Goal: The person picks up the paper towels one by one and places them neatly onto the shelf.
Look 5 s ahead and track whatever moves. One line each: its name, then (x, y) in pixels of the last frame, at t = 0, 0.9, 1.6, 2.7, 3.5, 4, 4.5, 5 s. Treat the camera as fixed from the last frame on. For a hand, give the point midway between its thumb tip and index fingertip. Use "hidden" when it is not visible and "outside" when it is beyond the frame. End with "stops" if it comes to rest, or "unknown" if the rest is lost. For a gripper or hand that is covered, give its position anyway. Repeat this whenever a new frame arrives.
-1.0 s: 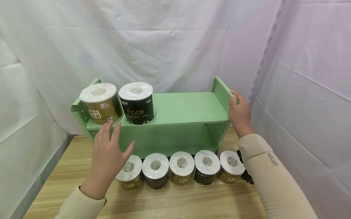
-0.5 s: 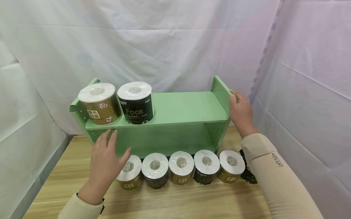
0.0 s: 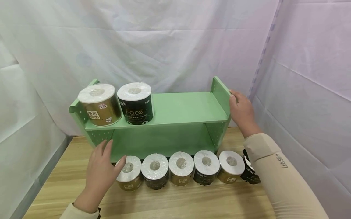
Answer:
left hand: (116, 150) (111, 161) (120, 175) (123, 176) (123, 174) (122, 174) (120, 175) (119, 175)

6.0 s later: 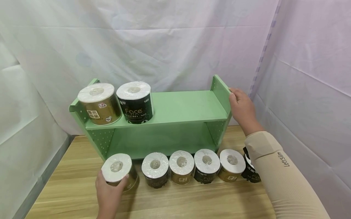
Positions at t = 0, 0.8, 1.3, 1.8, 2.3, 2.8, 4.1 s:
gold-wrapped paper roll: (120, 172) (116, 167) (115, 163) (116, 158) (122, 154) (130, 150) (150, 133)
left hand: (112, 174) (109, 169) (108, 165) (109, 160) (112, 156) (119, 152) (140, 135)

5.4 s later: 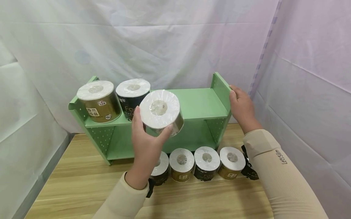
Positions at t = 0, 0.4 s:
left hand: (154, 115) (158, 109)

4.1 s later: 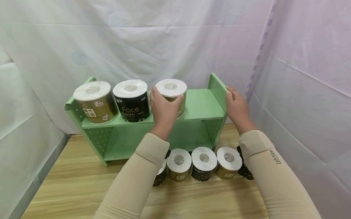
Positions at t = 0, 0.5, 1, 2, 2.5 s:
left hand: (167, 89) (167, 88) (168, 88) (168, 92) (165, 96)

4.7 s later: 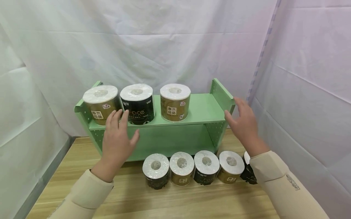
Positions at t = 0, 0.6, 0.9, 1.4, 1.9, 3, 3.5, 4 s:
left hand: (131, 121) (117, 120) (109, 120) (94, 119) (82, 113) (75, 102) (78, 102) (79, 102)
right hand: (231, 104) (231, 113) (230, 117) (221, 123) (215, 129) (200, 136) (188, 138) (178, 143)

